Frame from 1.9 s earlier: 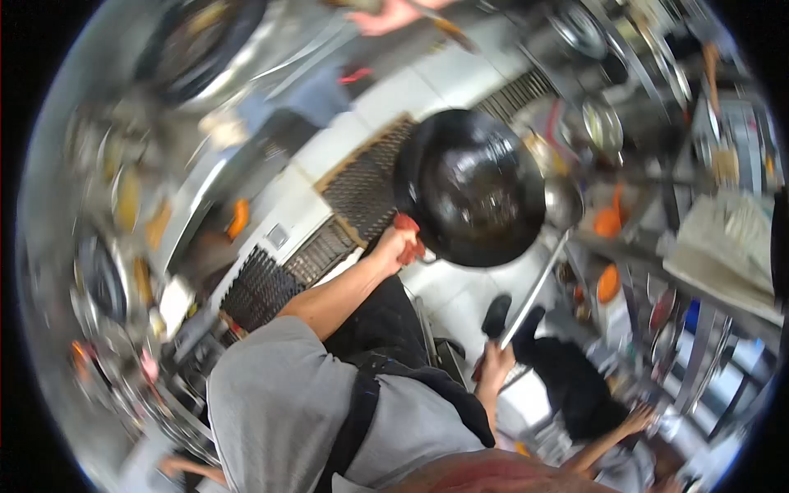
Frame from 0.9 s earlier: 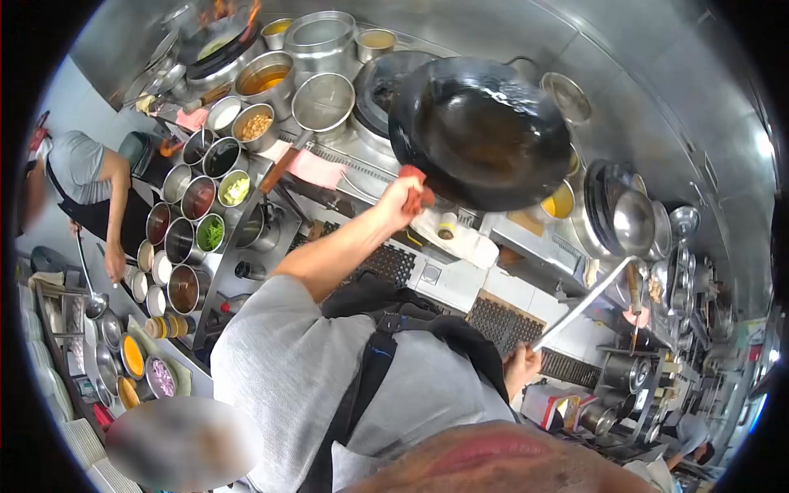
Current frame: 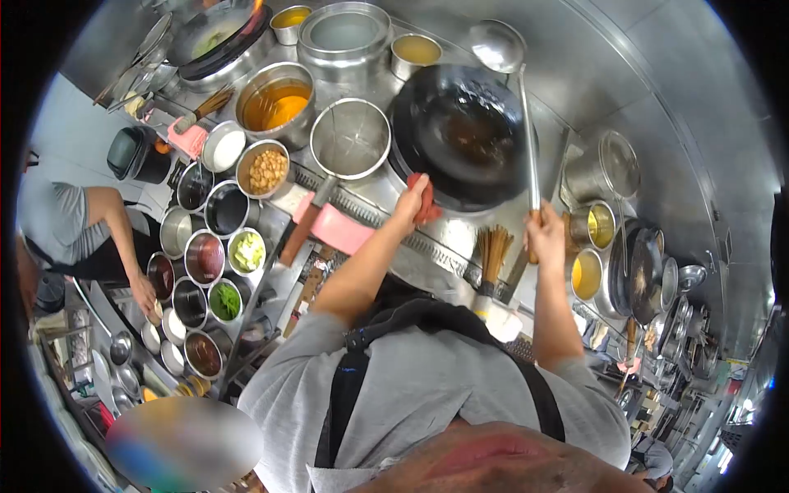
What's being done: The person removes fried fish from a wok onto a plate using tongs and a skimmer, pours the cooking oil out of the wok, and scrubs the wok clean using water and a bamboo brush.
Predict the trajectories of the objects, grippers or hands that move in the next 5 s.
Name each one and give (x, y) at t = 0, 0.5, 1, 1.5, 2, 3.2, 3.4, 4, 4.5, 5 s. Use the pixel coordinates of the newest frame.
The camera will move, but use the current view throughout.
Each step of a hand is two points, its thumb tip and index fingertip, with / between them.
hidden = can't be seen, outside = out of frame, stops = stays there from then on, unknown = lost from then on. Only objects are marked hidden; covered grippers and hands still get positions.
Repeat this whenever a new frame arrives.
long steel ladle: (528, 129) (429, 53) (377, 17) (362, 37) (493, 78) (476, 130) (399, 62) (357, 59) (377, 37) (344, 44)
red cloth: (424, 200) (360, 230) (345, 233) stops
left hand: (426, 183)/(427, 191) (359, 228)/(346, 214) (344, 222)/(329, 202) (319, 202)/(297, 186) (303, 254)/(292, 244) (306, 245)/(297, 241) (300, 243)/(303, 243) (297, 259)/(297, 252) (296, 242)/(299, 243) (283, 248)/(278, 240)
right hand: (528, 217)/(532, 201) (458, 75)/(458, 71) (397, 43)/(402, 40) (372, 49)/(373, 52) (509, 110)/(505, 112) (479, 206)/(491, 178) (399, 112)/(410, 100) (353, 58)/(354, 62) (377, 68)/(386, 62) (345, 47)/(346, 49)

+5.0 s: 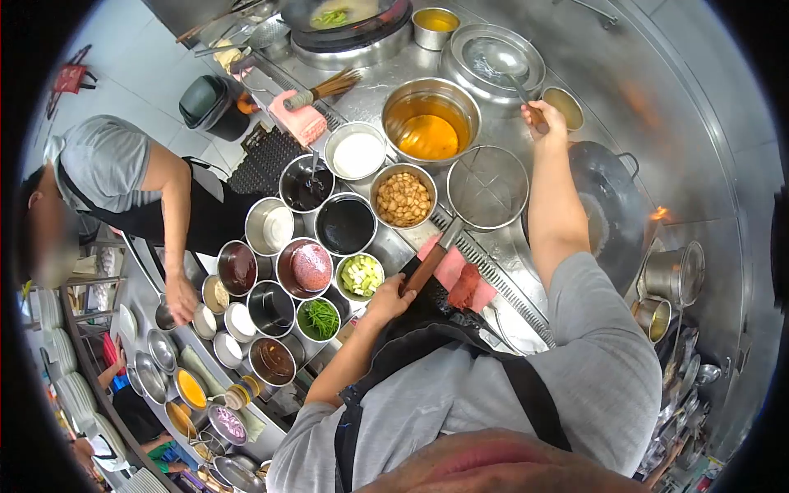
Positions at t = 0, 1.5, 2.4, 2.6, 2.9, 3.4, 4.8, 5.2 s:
long steel ladle: (518, 89) (599, 356) (589, 356) stops
red cloth: (465, 286) (513, 305) (551, 258) (544, 232) stops
bamboo brush: (568, 342) (568, 342) (578, 357) (612, 327) (612, 219) (621, 250) (623, 228) (577, 253)
left hand: (413, 293)/(404, 279) (530, 305)/(527, 306) (561, 264)/(561, 261) (552, 239)/(552, 234) (555, 239)/(555, 230) (554, 244)/(555, 236) stops
right hand: (530, 100)/(529, 103) (568, 399)/(585, 387) (577, 392)/(582, 377) (605, 382)/(619, 362) (633, 247)/(637, 234) (639, 280)/(645, 267) (643, 257)/(647, 245) (618, 290)/(617, 272)

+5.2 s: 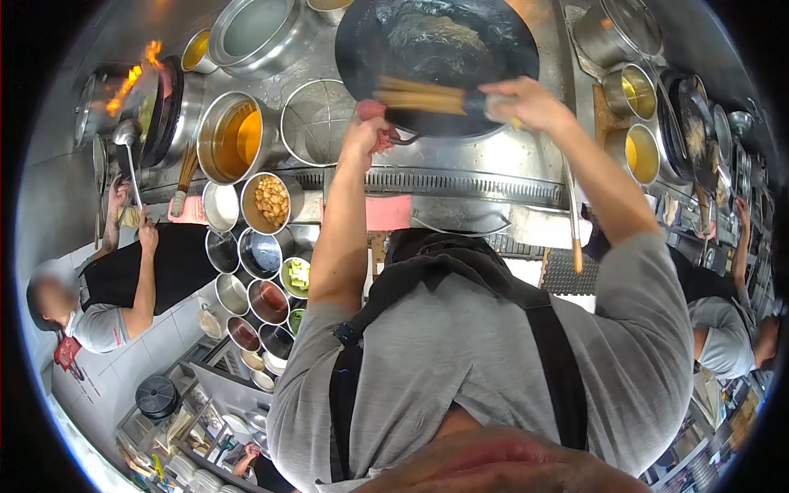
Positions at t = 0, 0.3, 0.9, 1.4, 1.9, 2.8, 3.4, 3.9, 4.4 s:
black wok: (438, 55) (447, 55) (447, 71) (434, 67) (483, 89) (450, 58) (428, 65) stops
long steel ladle: (571, 197) (571, 197) (571, 197) (571, 197) (571, 197) (567, 181) (572, 62) (265, 21) (283, 14)
red cloth: (375, 124) (377, 127) (387, 154) (336, 144) (396, 205) (429, 153) (408, 165) (365, 209) (365, 209)
bamboo brush: (446, 100) (564, 45) (553, 120) (485, 171) (479, 160) (545, 173) stops
left hand: (386, 124)/(388, 122) (389, 124)/(389, 123) (402, 155)/(405, 152) (351, 153)/(350, 142) (418, 218)/(392, 190) (444, 152)/(445, 148) (398, 157)/(395, 155) (369, 215)/(341, 205) (364, 247)/(341, 235)
right hand: (498, 110)/(489, 87) (604, 86)/(603, 62) (609, 177)/(610, 152) (543, 227)/(543, 201) (541, 210)/(534, 181) (575, 245)/(581, 239) (567, 178)/(573, 171) (289, 44)/(295, 41) (311, 17)/(311, 21)

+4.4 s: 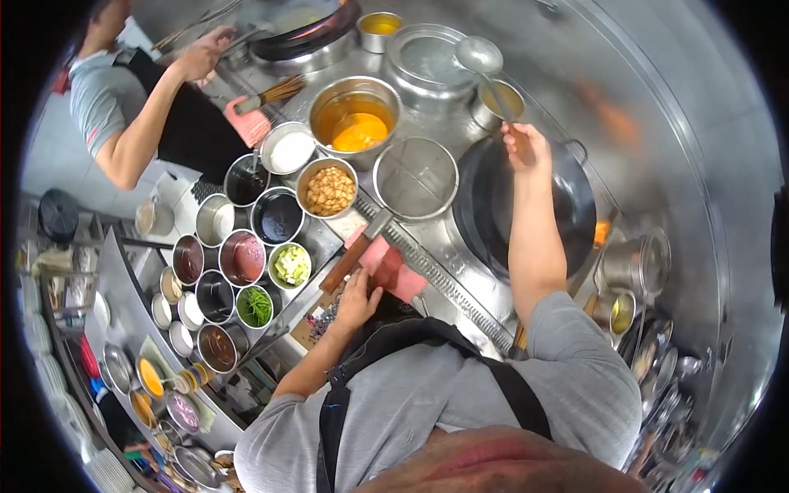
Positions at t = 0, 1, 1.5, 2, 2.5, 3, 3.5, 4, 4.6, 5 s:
long steel ladle: (496, 95) (543, 297) (486, 302) (440, 270) (442, 306) (493, 318) (512, 317) (536, 285) (522, 153) (450, 77)
left hand: (381, 291)/(370, 268) (340, 392)/(336, 386) (314, 438)/(314, 437) (327, 453)/(325, 450) (313, 426)/(308, 426) (343, 407)/(337, 406) (415, 300)/(438, 309) (483, 284)/(483, 283) (431, 169)/(429, 146) (416, 91)/(407, 89)
right hand: (517, 123)/(513, 124) (545, 331)/(551, 314) (496, 277)/(493, 269) (443, 228)/(442, 223) (448, 265)/(448, 256) (447, 288)/(456, 262) (449, 334)/(460, 299) (482, 389)/(490, 379) (474, 404)/(474, 400) (460, 413)/(464, 407)

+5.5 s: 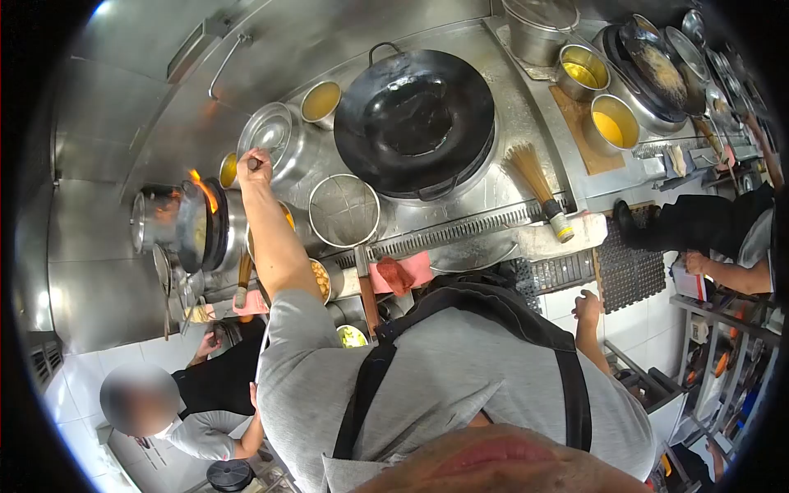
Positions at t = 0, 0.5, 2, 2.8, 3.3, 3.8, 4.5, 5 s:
long steel ladle: (261, 150) (266, 72) (267, 88) (284, 129) (473, 100) (534, 167) (538, 189) (538, 189)
bamboo brush: (540, 191) (540, 191) (540, 191) (538, 111) (514, 201) (605, 193) (390, 104) (431, 66)
left hand: (253, 148)/(251, 152) (271, 91)/(269, 92) (271, 109)/(269, 110) (299, 183)/(283, 168) (466, 137)/(461, 121) (544, 238)/(535, 210) (393, 284)/(369, 277) (400, 278)/(385, 276)
right hand: (580, 300)/(582, 291) (577, 302)/(578, 294) (569, 233)/(576, 219) (555, 150)/(560, 133) (551, 220)/(540, 206) (620, 241)/(625, 222) (402, 113)/(394, 99) (438, 98)/(439, 79)

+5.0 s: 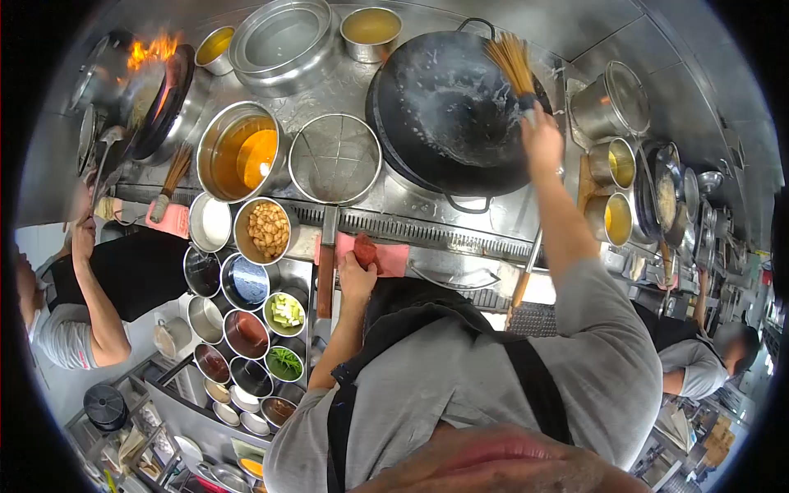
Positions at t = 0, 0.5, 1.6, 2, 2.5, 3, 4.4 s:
black wok: (462, 113) (462, 113) (462, 113) (469, 112) (459, 133) (455, 131) (467, 111)
red cloth: (365, 251) (366, 267) (430, 225) (447, 192) (413, 207) (380, 179) (438, 193)
bamboo brush: (518, 76) (522, 180) (570, 203) (566, 199) (547, 234) (497, 232) (444, 139)
left hand: (371, 265)/(354, 255) (371, 266)/(372, 251) (440, 214)/(439, 215) (457, 177)/(459, 185) (424, 211)/(423, 202) (386, 191)/(369, 167) (444, 188)/(441, 186)
right hand: (524, 119)/(536, 103) (565, 198)/(558, 175) (591, 237)/(592, 219) (586, 235)/(588, 216) (573, 270)/(580, 247) (522, 270)/(522, 239) (486, 174)/(479, 146)

